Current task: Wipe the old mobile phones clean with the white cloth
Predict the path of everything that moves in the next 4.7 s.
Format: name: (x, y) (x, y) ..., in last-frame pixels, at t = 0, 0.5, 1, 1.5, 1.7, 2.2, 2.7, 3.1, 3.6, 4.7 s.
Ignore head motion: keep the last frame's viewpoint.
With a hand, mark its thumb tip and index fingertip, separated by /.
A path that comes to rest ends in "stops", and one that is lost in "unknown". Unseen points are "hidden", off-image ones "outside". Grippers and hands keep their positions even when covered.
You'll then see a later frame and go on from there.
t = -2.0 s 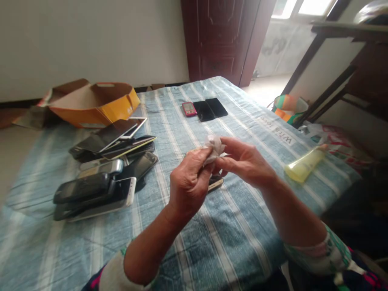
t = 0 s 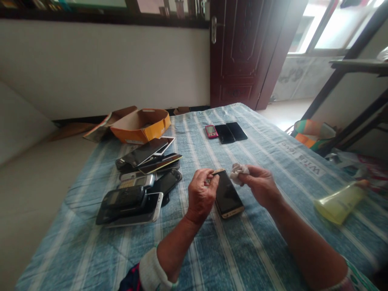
white cloth: (238, 173) (227, 183) (217, 180) (209, 175) (209, 178) (215, 200) (227, 174) (239, 205) (211, 217) (228, 174)
gold smartphone with black screen: (227, 195) (225, 195) (223, 196) (223, 199) (223, 199) (220, 190) (224, 195) stops
left hand: (218, 178)/(217, 174) (230, 206)/(212, 168) (206, 184)/(210, 169) (204, 179)/(209, 170) (204, 178)/(209, 169) (204, 178)/(210, 170) (206, 179)/(210, 171) (206, 179)/(211, 170) (207, 179)/(212, 170) (206, 178)/(207, 172)
right hand: (238, 176)/(236, 173) (229, 186)/(224, 180) (222, 178)/(213, 181) (215, 176)/(207, 179) (214, 179)/(207, 183) (220, 198)/(216, 208) (230, 175)/(224, 178) (244, 209)/(235, 208) (214, 224)/(210, 230) (224, 171)/(225, 172)

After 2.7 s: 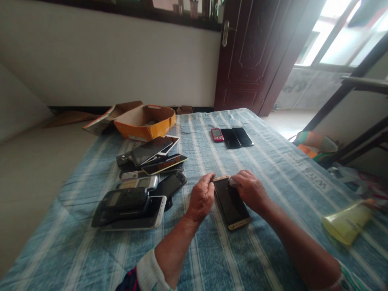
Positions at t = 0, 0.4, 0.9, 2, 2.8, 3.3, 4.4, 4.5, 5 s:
white cloth: (234, 181) (247, 215) (218, 226) (237, 181) (234, 179) (222, 167) (209, 172) (214, 171) (228, 167)
gold smartphone with black screen: (231, 203) (231, 202) (230, 201) (230, 204) (229, 205) (220, 197) (221, 205) (222, 203) (222, 198)
left hand: (212, 184)/(216, 176) (212, 184)/(217, 175) (212, 184)/(218, 175) (212, 183)/(213, 177) (216, 178)/(213, 176) (203, 173)/(203, 170) (208, 174)/(207, 173) stops
right hand: (237, 182)/(230, 185) (252, 221)/(242, 218) (222, 235)/(216, 241) (234, 178)/(233, 178) (234, 175)/(232, 173) (222, 168)/(218, 165) (210, 179)/(204, 180) (215, 175)/(209, 177) (225, 170)/(223, 171)

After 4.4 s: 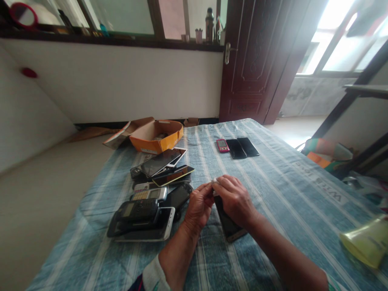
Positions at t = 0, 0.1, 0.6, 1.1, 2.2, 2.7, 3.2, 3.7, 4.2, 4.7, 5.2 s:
white cloth: (216, 183) (221, 181) (235, 177) (237, 191) (235, 196) (235, 196) (240, 196) (244, 190) (219, 180) (218, 183) (221, 181)
gold smartphone with black screen: (229, 217) (230, 214) (230, 210) (226, 210) (231, 200) (231, 201) (235, 203) (233, 196) (229, 180) stops
left hand: (215, 184)/(214, 183) (216, 185)/(215, 183) (213, 185)/(214, 183) (213, 183)/(213, 183) (226, 196)/(230, 190) (227, 192)/(229, 192) (228, 196)/(229, 196) (226, 194)/(227, 193) (218, 187)/(218, 184) (218, 191)/(217, 184) (218, 191)/(217, 186)
right hand: (217, 189)/(212, 191) (222, 186)/(216, 188) (232, 180)/(230, 182) (233, 199)/(229, 196) (244, 199)/(236, 199) (242, 197)/(234, 200) (249, 197)/(243, 202) (251, 189)/(245, 195) (223, 188)/(217, 191) (222, 192)/(212, 192) (225, 190)/(216, 191)

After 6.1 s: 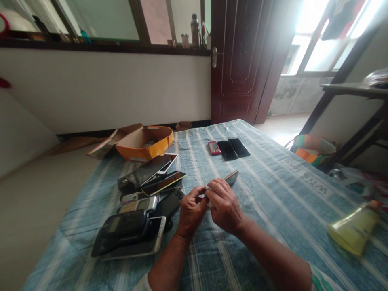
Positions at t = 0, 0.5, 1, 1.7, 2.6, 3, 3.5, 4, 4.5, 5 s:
white cloth: (209, 188) (220, 183) (234, 174) (209, 185) (233, 173) (231, 177) (232, 177) (234, 178) (242, 174) (242, 175)
gold smartphone with black screen: (223, 184) (218, 190) (221, 186) (220, 182) (221, 185) (220, 189) (225, 185) (222, 189) stops
right hand: (212, 199)/(203, 199) (225, 189)/(216, 187) (239, 179)/(231, 175) (213, 197)/(204, 191) (238, 179)/(231, 173) (235, 182)/(229, 182) (215, 196)/(213, 200) (238, 179)/(234, 182) (240, 177)/(235, 172) (237, 177)/(233, 173)

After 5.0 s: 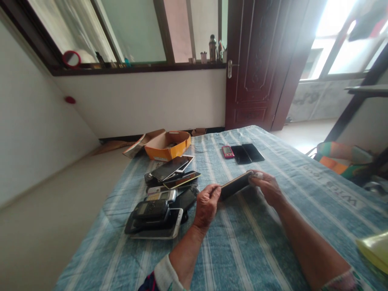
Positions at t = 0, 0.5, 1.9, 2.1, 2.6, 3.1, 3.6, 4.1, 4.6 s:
white cloth: (255, 175) (257, 169) (229, 181) (231, 181) (239, 173) (236, 181) (236, 184) (245, 181) (236, 185)
gold smartphone with black screen: (235, 186) (236, 182) (225, 188) (226, 188) (227, 186) (221, 183) (222, 183) (234, 183) (227, 190)
left hand: (220, 189)/(223, 189) (222, 189)/(225, 187) (221, 176)/(222, 186) (220, 176)/(220, 187) (219, 175)/(221, 184) (208, 173)/(211, 180) (209, 173)/(213, 179) (218, 181)/(223, 184) (219, 183)/(224, 185)
right hand: (250, 177)/(247, 174) (250, 170)/(245, 167) (235, 183)/(222, 173) (236, 183)/(224, 170) (236, 175)/(230, 166) (230, 179)/(224, 178) (230, 186)/(226, 177) (249, 183)/(239, 184) (243, 186)/(234, 189)

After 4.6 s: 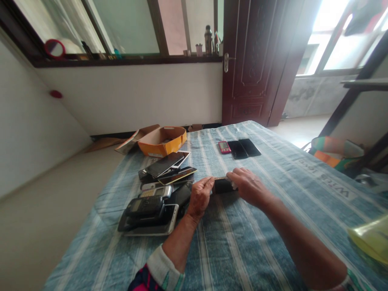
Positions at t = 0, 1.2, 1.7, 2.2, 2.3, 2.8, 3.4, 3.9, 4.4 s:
white cloth: (232, 180) (206, 190) (220, 185) (228, 182) (235, 175) (214, 186) (226, 182) (228, 182) (217, 183)
gold smartphone with black screen: (223, 185) hidden (233, 189) (223, 188) (226, 188) (227, 181) (223, 187) (222, 186) (225, 182)
right hand: (238, 181)/(230, 184) (206, 219)/(196, 216) unknown

